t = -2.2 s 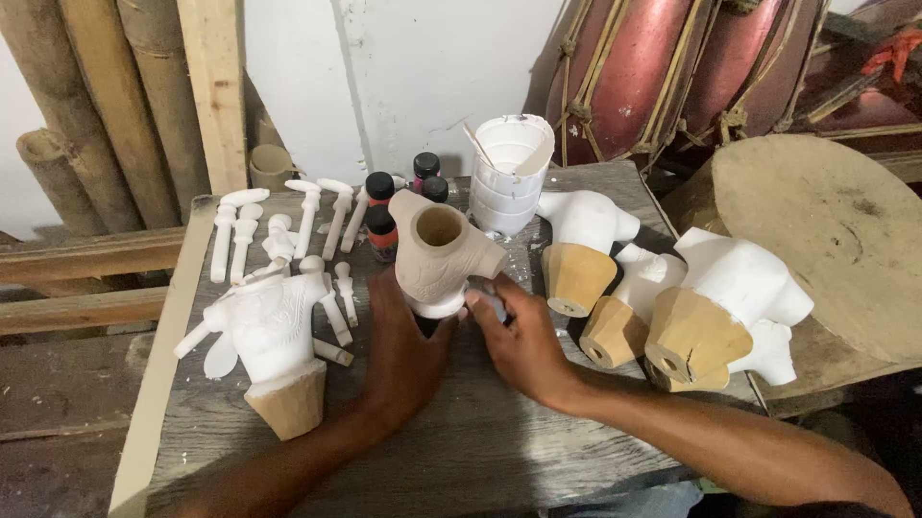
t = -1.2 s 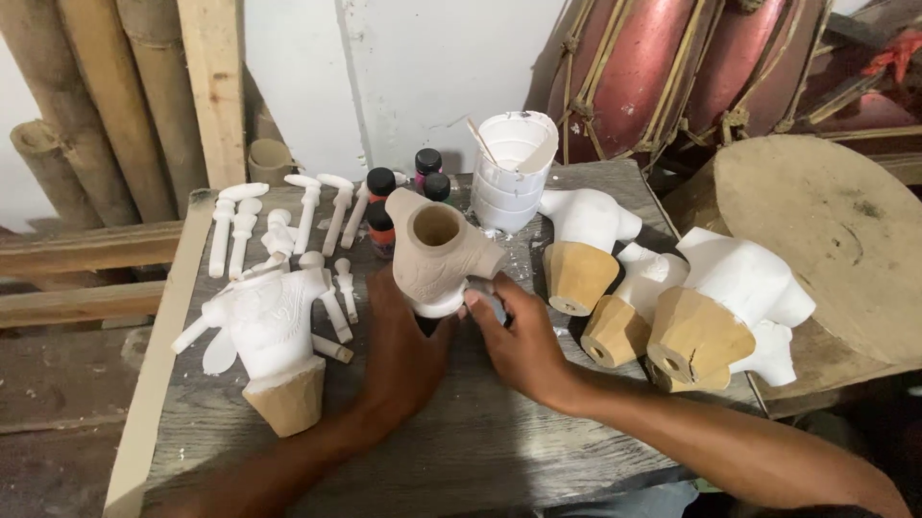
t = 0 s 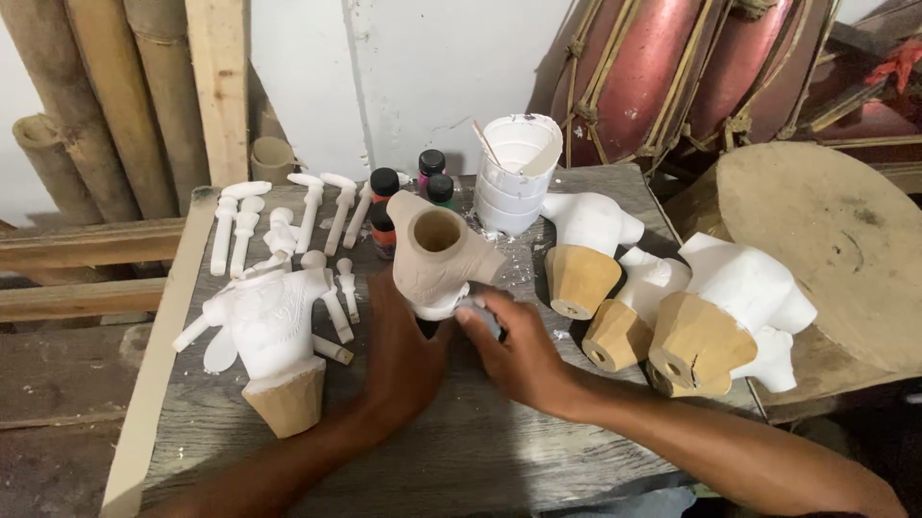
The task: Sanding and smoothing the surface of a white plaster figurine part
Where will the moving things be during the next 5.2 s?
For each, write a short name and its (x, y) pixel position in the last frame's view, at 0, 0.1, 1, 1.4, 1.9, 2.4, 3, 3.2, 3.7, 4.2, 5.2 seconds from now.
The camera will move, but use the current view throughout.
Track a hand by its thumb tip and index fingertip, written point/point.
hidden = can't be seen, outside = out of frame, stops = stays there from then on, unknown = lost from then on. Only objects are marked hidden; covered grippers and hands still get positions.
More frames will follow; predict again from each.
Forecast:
white carved figurine torso with hollow neck: (439, 262) (440, 257) (438, 259) (437, 259) (436, 262) (437, 261) (438, 261) (435, 261) (437, 260) (437, 260) (422, 274)
left hand: (457, 304)/(405, 262) (454, 308)/(409, 264) (459, 313)/(419, 271) (456, 316)/(416, 269) (454, 316)/(418, 271) (456, 313)/(413, 271) (454, 314)/(416, 271) (453, 318)/(419, 272) (458, 312)/(416, 269) (457, 313)/(416, 265) (460, 304)/(422, 272)
right hand: (454, 312)/(456, 318) (468, 300)/(463, 307) (469, 294)/(472, 301) (461, 305)/(463, 311) (469, 301)/(463, 308) (476, 298)/(476, 304) (472, 300)/(468, 311) (470, 304)/(459, 312) (466, 304)/(466, 315) (461, 300)/(463, 310) (476, 292)/(476, 309)

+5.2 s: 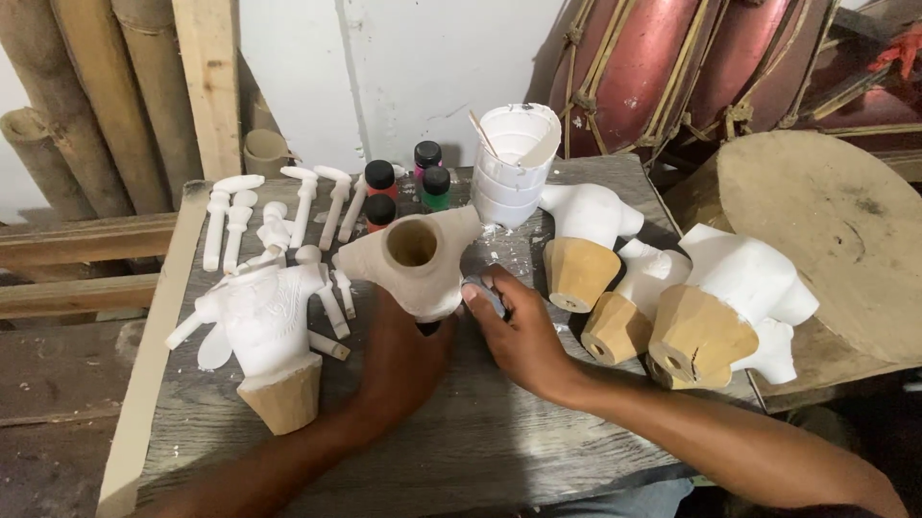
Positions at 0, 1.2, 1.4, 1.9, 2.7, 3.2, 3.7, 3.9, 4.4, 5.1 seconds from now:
left hand: (457, 299)/(418, 267) (471, 313)/(428, 276) (464, 303)/(429, 274) (462, 305)/(424, 269) (465, 304)/(428, 274) (456, 305)/(424, 274) (451, 297)/(425, 278) (465, 302)/(427, 275) (467, 303)/(427, 271) (456, 309)/(421, 277)
right hand: (473, 287)/(473, 304) (462, 286)/(465, 297) (473, 290)/(471, 300) (451, 303)/(455, 316) (461, 300)/(465, 312) (464, 296)/(472, 312) (462, 302)/(464, 310) (470, 291)/(476, 304) stops

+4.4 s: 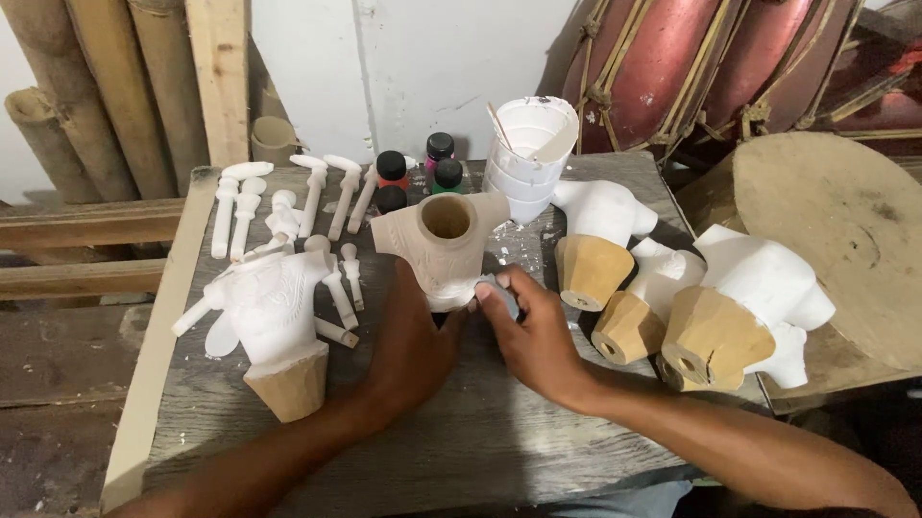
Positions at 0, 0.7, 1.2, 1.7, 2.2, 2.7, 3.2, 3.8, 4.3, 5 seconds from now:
right hand: (484, 289)/(491, 306) (484, 286)/(490, 304) (486, 291)/(494, 310) (483, 284)/(491, 304) (480, 287)/(486, 301) (482, 283)/(489, 301) (481, 283)/(489, 299) (470, 302)/(480, 313) (471, 300)/(479, 310) (465, 300)/(473, 310)

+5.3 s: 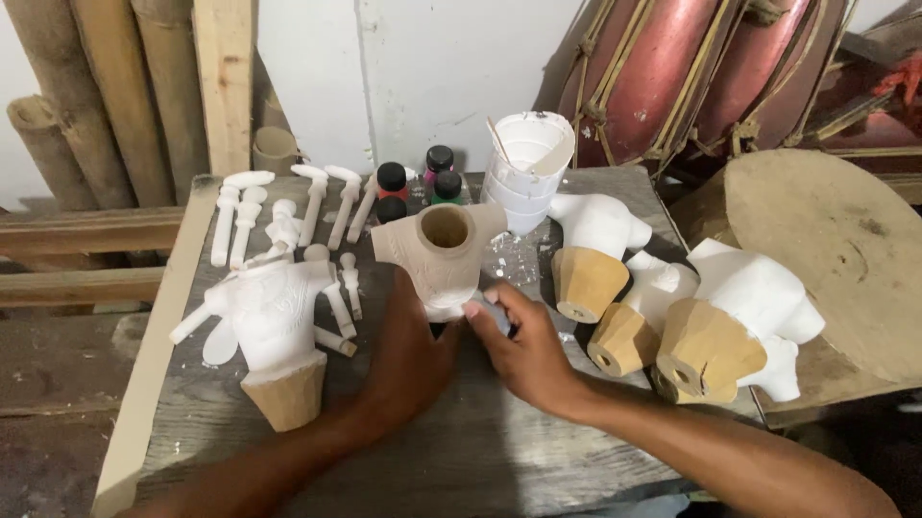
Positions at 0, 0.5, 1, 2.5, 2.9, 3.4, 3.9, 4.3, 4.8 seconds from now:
left hand: (471, 310)/(439, 281) (469, 314)/(433, 280) (473, 308)/(435, 276) (473, 314)/(433, 281) (468, 311)/(430, 282) (469, 319)/(426, 275) (464, 318)/(434, 291) (471, 316)/(443, 310) (473, 301)/(448, 304)
right hand: (469, 306)/(479, 320) (469, 309)/(475, 322) (470, 309)/(480, 320) (473, 314)/(485, 327) (478, 305)/(483, 321) (492, 290)/(496, 311) (464, 317)/(474, 329) (475, 299)/(483, 312) (481, 298)/(488, 313)

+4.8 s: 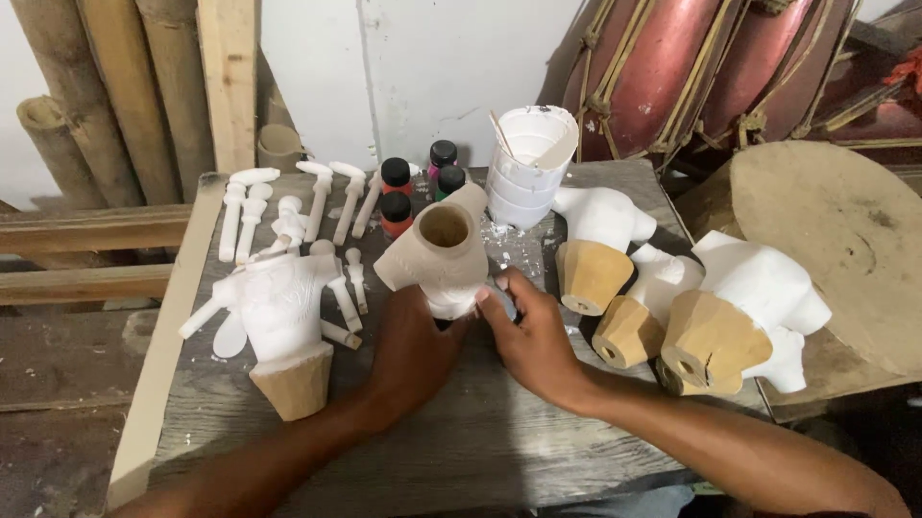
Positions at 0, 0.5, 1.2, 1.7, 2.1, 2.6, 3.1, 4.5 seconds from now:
left hand: (476, 295)/(451, 297) (481, 304)/(455, 292) (471, 300)/(459, 283) (467, 304)/(445, 291) (478, 299)/(461, 287) (479, 294)/(465, 284) (474, 292)/(458, 284) (460, 305)/(443, 294)
right hand: (484, 291)/(492, 307) (486, 295)/(491, 308) (473, 307)/(484, 315) (471, 308)/(484, 317) (477, 299)/(487, 309) (478, 297)/(488, 309) (474, 301)/(484, 309) (466, 309)/(478, 318)

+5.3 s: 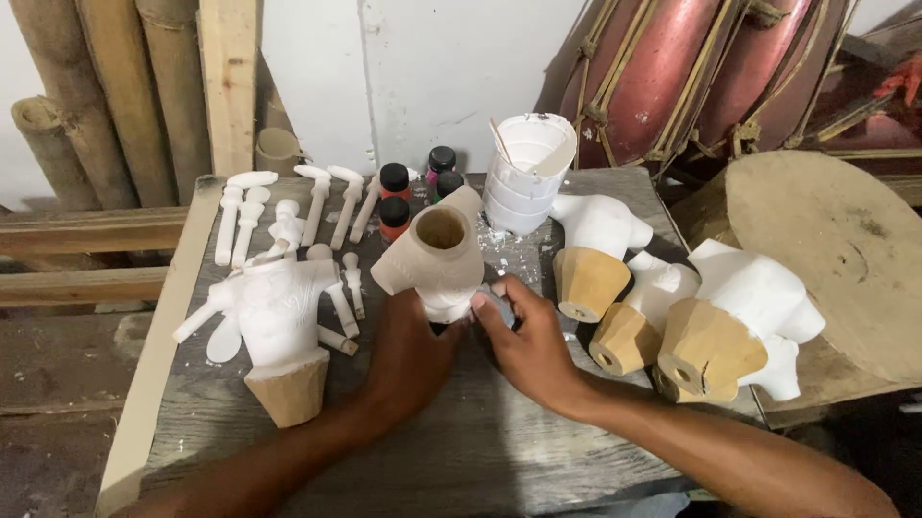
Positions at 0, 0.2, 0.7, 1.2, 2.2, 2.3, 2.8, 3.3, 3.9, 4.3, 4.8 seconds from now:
right hand: (484, 297)/(489, 315) (473, 310)/(486, 317) (466, 310)/(474, 318) (472, 311)/(482, 315) (467, 308)/(475, 315) (464, 309)/(473, 314) (480, 293)/(484, 311) (476, 295)/(483, 310) (459, 317)/(471, 322) (475, 300)/(484, 310) (482, 298)/(489, 309)

